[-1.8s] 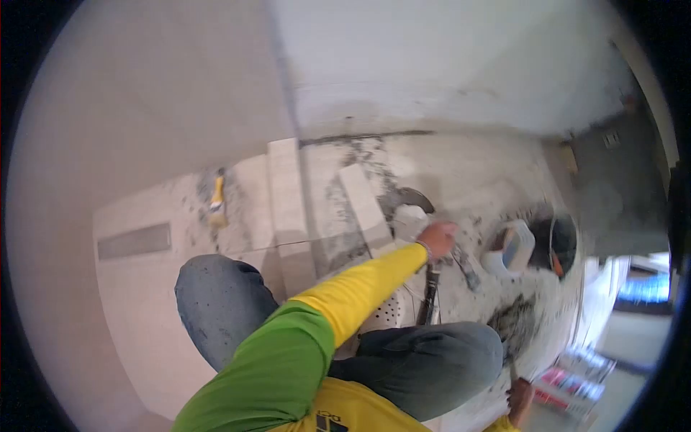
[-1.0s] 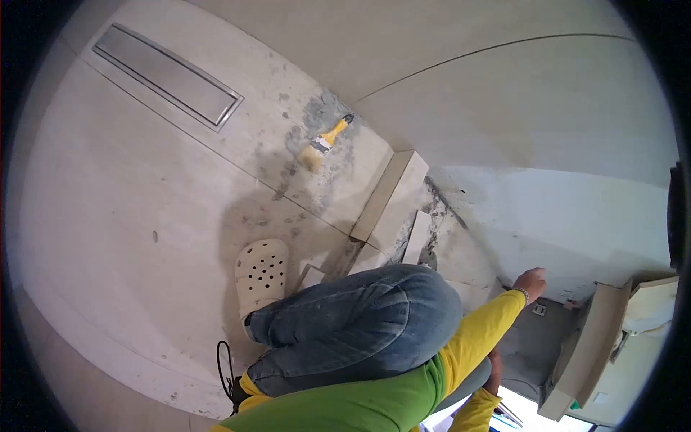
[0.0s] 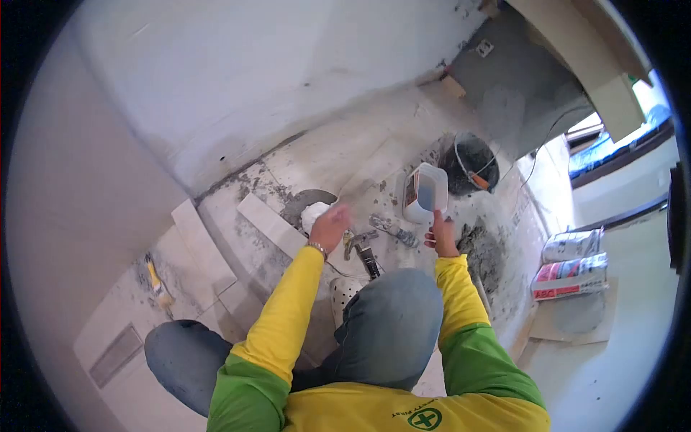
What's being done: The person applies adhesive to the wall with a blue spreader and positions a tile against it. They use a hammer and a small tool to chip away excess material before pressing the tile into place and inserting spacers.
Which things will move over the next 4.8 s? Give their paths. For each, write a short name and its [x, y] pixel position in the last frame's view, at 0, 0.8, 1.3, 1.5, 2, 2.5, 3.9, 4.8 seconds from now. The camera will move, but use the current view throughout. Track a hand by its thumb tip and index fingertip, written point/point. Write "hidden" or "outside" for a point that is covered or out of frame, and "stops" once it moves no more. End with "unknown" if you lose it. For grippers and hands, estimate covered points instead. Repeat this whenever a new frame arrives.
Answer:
translucent plastic water container: [425, 192] [381, 216] [329, 205] [337, 200] [382, 198] [427, 193] stops
dark sandpaper sheet: hidden hidden hidden hidden hidden [577, 26] [592, 28] [278, 180]
left hand: [350, 212]/[348, 204] [375, 209]/[379, 199] [331, 195]/[326, 198] [337, 188]/[334, 190] [377, 189]/[386, 178] [310, 206]/[292, 205] [321, 176]/[329, 170] [259, 173]/[257, 167]
right hand: [433, 206]/[433, 215] [407, 219]/[404, 220] [367, 214]/[363, 210] [370, 213]/[365, 211] [411, 205]/[405, 207] [437, 203]/[431, 211] unknown

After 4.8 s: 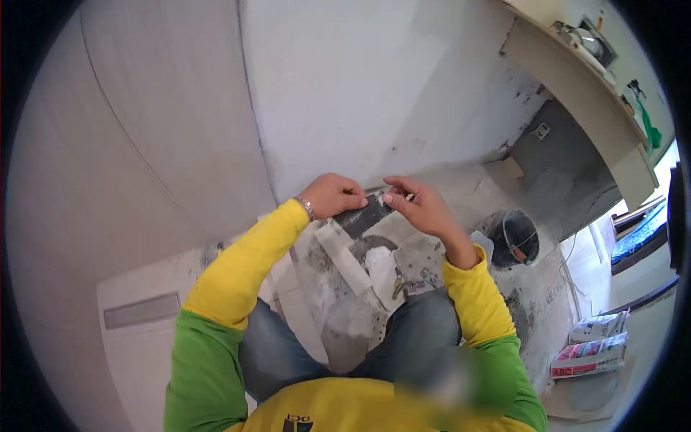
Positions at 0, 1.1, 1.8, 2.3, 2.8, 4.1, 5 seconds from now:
dark sandpaper sheet: [363, 215] [427, 210] [401, 263] stops
small folded black shim: hidden hidden [422, 226] [369, 225] [269, 234] [249, 256] [269, 259]
left hand: [365, 200]/[361, 198] [391, 207]/[390, 205] [409, 225]/[405, 219] [364, 216]/[365, 222] [264, 236]/[268, 234] [247, 257]/[246, 253] [265, 257]/[269, 254]
right hand: [390, 195]/[390, 189] [404, 194]/[403, 199] [426, 221]/[423, 220] [375, 223]/[373, 220] [271, 235]/[271, 233] [250, 253]/[252, 253] [269, 255]/[271, 254]

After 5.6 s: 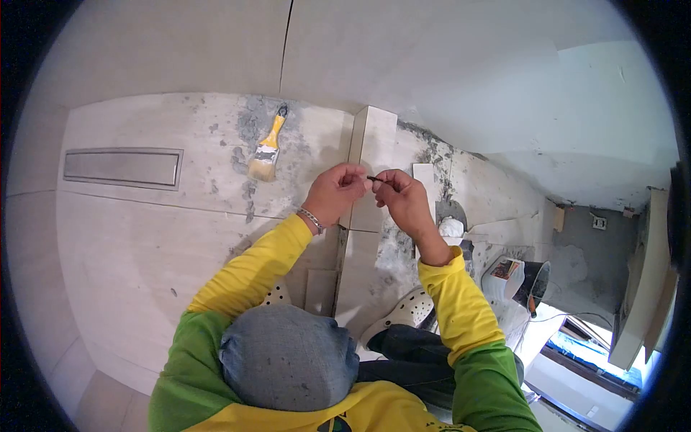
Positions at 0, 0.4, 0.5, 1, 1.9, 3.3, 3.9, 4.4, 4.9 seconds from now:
mortar-stained putty knife: [474, 280] [474, 280] [472, 279] [465, 273] [318, 160] [330, 137] stops
small folded black shim: [373, 178] [369, 180] [359, 172] [321, 140] [325, 161] [365, 202] [336, 121] hidden hidden
left hand: [366, 182]/[365, 178] [360, 172]/[363, 173] [351, 164]/[354, 166] [317, 134]/[315, 133] [321, 159]/[328, 156] [327, 151]/[324, 139] stops
right hand: [374, 183]/[373, 181] [417, 181]/[415, 174] [462, 191]/[460, 190] [465, 287]/[470, 290] [333, 186]/[344, 169] [372, 198]/[371, 194] [346, 119]/[342, 116] [331, 119]/[335, 120] [339, 121]/[343, 122]

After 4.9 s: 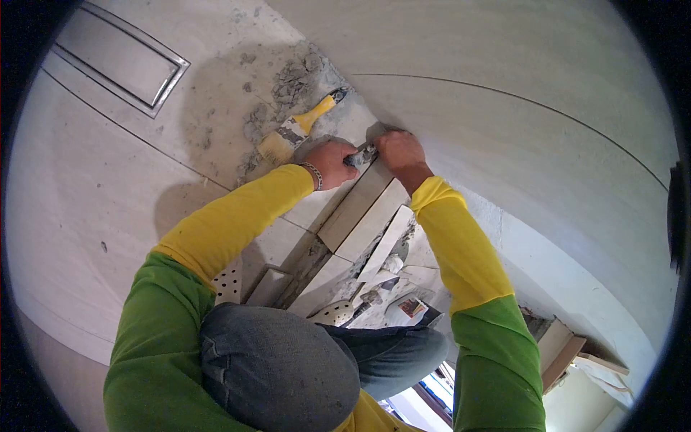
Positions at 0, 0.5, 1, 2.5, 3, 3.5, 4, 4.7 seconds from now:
small folded black shim: hidden hidden [385, 144] [377, 147] [400, 155] [377, 150] [375, 149] hidden
right hand: [383, 143]/[383, 144] [387, 146]/[386, 145] [435, 210]/[434, 200] [388, 142]/[384, 139] [403, 152]/[401, 143] [390, 146]/[385, 141] [386, 143]/[384, 144] [392, 140]/[387, 133]

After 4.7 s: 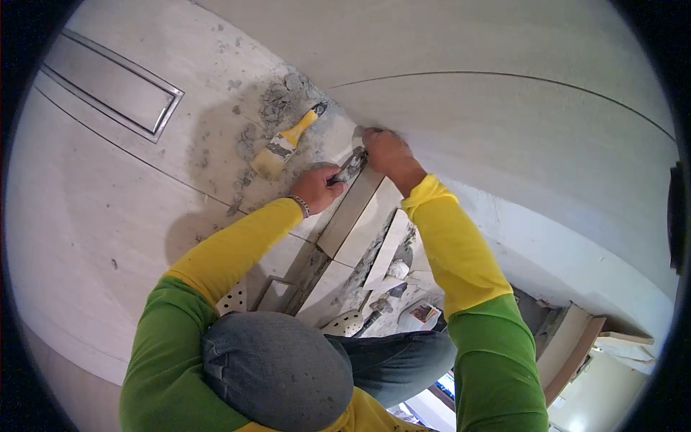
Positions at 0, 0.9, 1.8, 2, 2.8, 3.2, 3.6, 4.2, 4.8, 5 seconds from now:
mortar-stained putty knife: [350, 166] [355, 219] [339, 187] [347, 183] [343, 186] [342, 191] [340, 197] [300, 245] [302, 250] [300, 252]
left hand: [344, 184]/[338, 172] [373, 161]/[367, 155] [374, 148]/[372, 140] [376, 148]/[373, 141] [373, 146]/[366, 140] [373, 142]/[371, 139] [377, 146]/[376, 137] [388, 179]/[388, 167] [376, 162]/[396, 153] [369, 168]/[397, 159]
right hand: [374, 144]/[370, 139] [335, 242]/[337, 237] [328, 187]/[322, 187] [339, 182]/[328, 182] [329, 189]/[326, 194] [331, 191]/[329, 194] [325, 203]/[321, 204] [291, 262]/[295, 258] [299, 274]/[303, 269] [298, 279]/[301, 270]

